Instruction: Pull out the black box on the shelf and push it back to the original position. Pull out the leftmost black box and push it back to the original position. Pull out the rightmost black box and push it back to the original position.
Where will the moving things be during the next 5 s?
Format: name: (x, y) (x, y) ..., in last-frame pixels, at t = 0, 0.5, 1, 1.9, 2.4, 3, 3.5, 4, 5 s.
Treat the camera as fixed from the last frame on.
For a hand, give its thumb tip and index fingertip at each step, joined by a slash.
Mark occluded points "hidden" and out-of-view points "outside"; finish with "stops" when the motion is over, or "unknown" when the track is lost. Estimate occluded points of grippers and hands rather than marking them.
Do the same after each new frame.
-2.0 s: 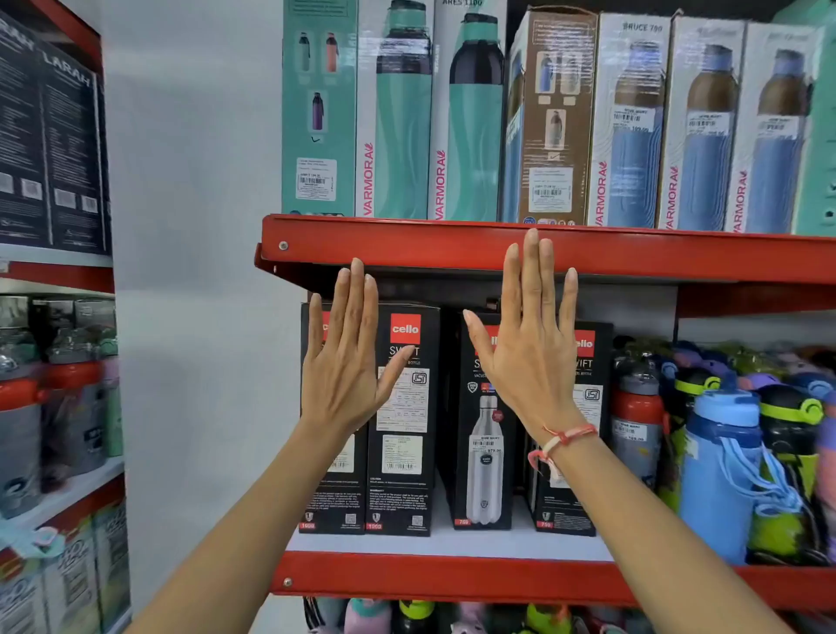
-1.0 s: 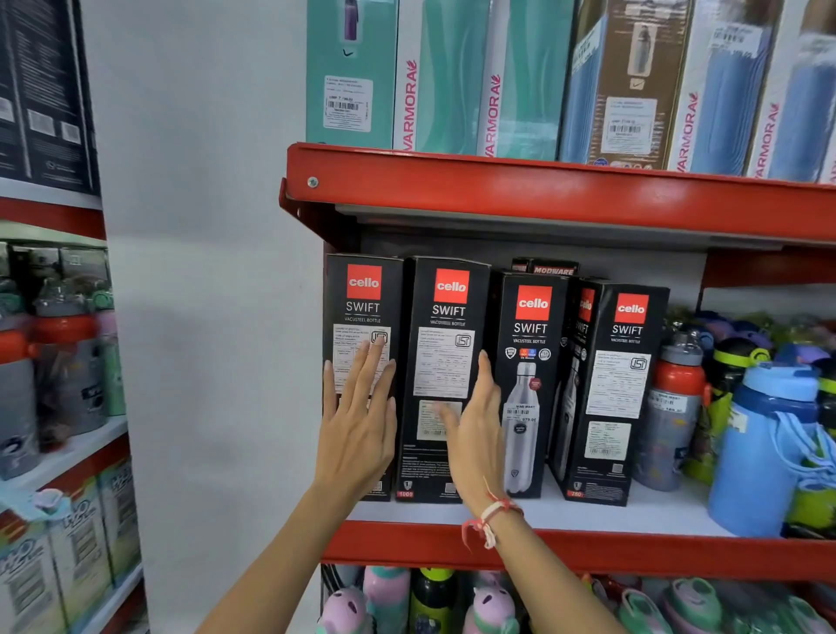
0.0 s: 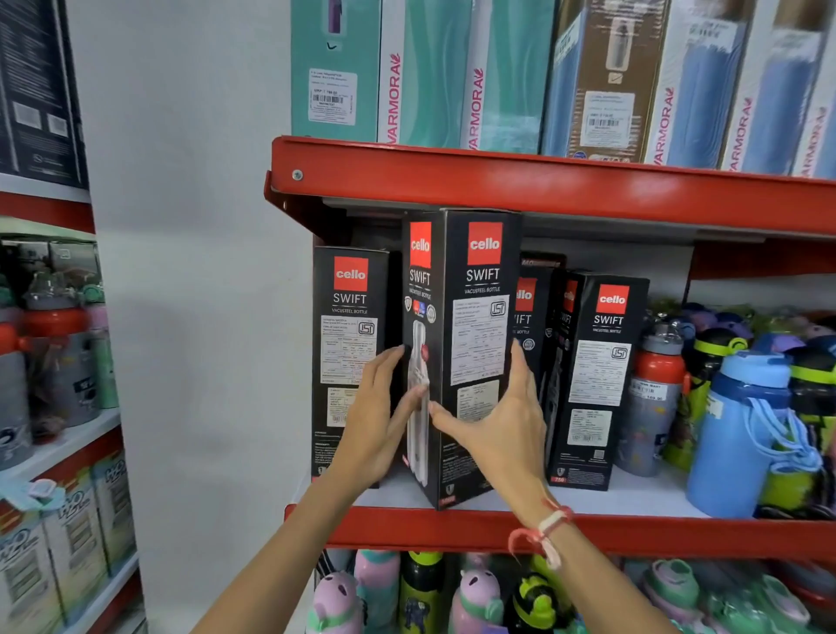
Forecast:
large black Cello Swift box: (460, 356) (450, 373) (438, 374) (436, 366) stops
large black Cello Swift box: (347, 366) (347, 366) (347, 366) (347, 366) (349, 369) (304, 371) (333, 366) (345, 365) (343, 363)
small black Cello Swift box: (596, 382) (596, 382) (596, 382) (596, 382) (596, 382) (596, 382) (596, 382) (596, 382) (622, 368)
left hand: (423, 384)/(403, 343) (438, 408)/(421, 353) (430, 389)/(397, 347) (296, 408)/(303, 399) (300, 419)/(310, 415) (309, 420)/(288, 363) (351, 396)/(309, 350) (365, 389)/(308, 347) (613, 411)/(575, 367)
right hand: (424, 405)/(514, 335) (458, 424)/(494, 334) (445, 399)/(474, 331) (338, 380)/(387, 343) (297, 395)/(395, 336) (297, 391)/(364, 313) (348, 358)/(380, 308) (374, 354)/(392, 313) (617, 400)/(664, 334)

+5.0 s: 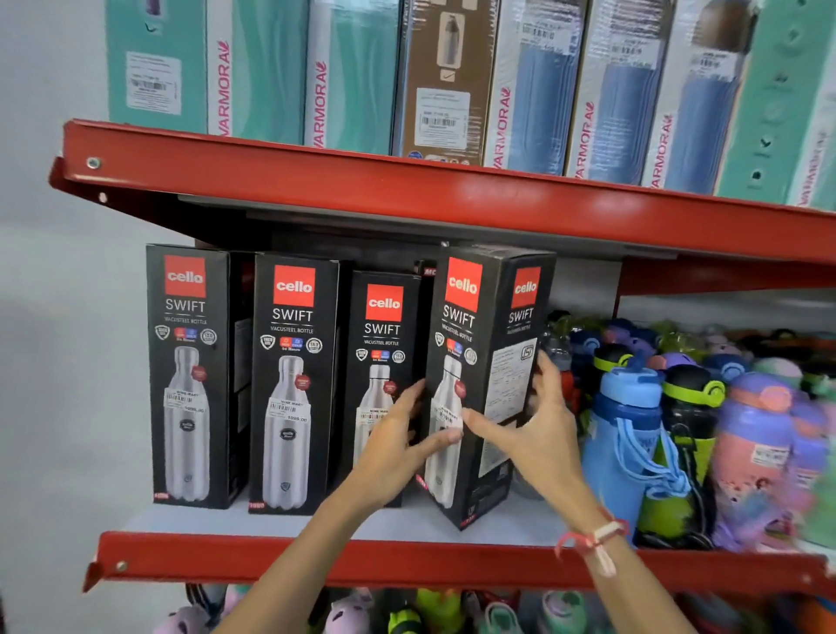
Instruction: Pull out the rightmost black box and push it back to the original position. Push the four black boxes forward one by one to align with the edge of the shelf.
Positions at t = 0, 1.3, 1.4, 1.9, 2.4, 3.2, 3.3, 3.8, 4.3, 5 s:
large black Cello Swift box: (291, 383) (291, 383) (291, 383) (291, 383) (291, 383) (291, 383) (291, 383) (279, 385) (272, 388) (272, 388)
large black Cello Swift box: (192, 376) (192, 376) (192, 376) (192, 376) (166, 381) (158, 382) stops
small black Cello Swift box: (486, 384) (465, 394) stops
left hand: (461, 430)/(439, 382) (450, 426)/(417, 393) (419, 424)/(408, 398) (131, 417)/(129, 392) (30, 444)/(113, 413) (150, 499)/(165, 452) (224, 513)/(232, 455) (228, 498)/(227, 451) (223, 519)/(236, 478) (354, 485)/(338, 446)
right hand: (461, 419)/(523, 348) (453, 415)/(489, 365) (453, 410)/(500, 373) (186, 454)/(221, 416) (154, 463)/(209, 410) (277, 481)/(306, 442) (294, 485)/(325, 446) (303, 506)/(315, 445) (334, 515)/(343, 463) (395, 492)/(401, 439)

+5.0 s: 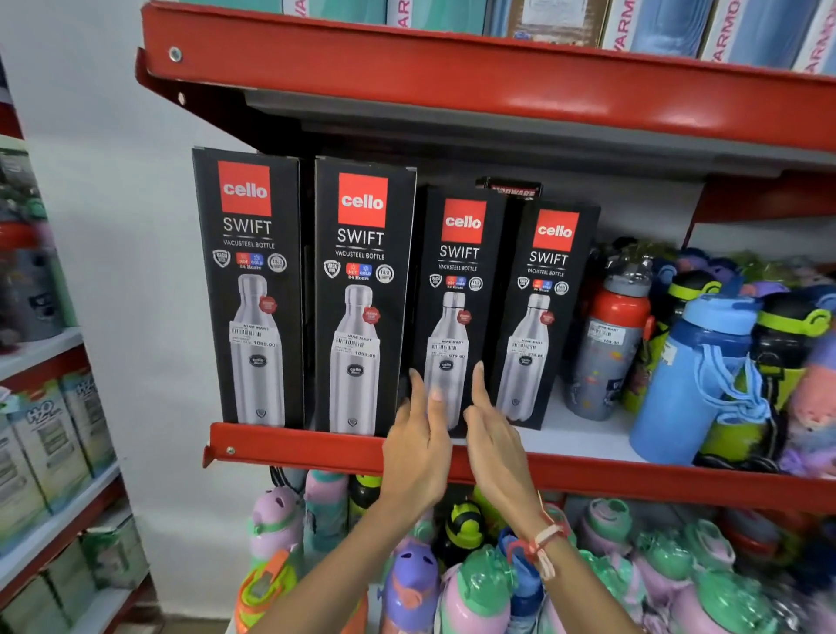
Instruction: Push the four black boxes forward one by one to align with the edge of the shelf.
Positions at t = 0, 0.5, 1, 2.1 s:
small black Cello Swift box: (538, 315) (538, 315) (538, 315) (566, 340)
left hand: (442, 392)/(416, 359) (410, 416)/(417, 378) (517, 432)/(520, 391) (516, 393)/(495, 347)
right hand: (473, 402)/(477, 355) (484, 432)/(485, 375) (553, 410)/(557, 373) (590, 389)/(616, 336)

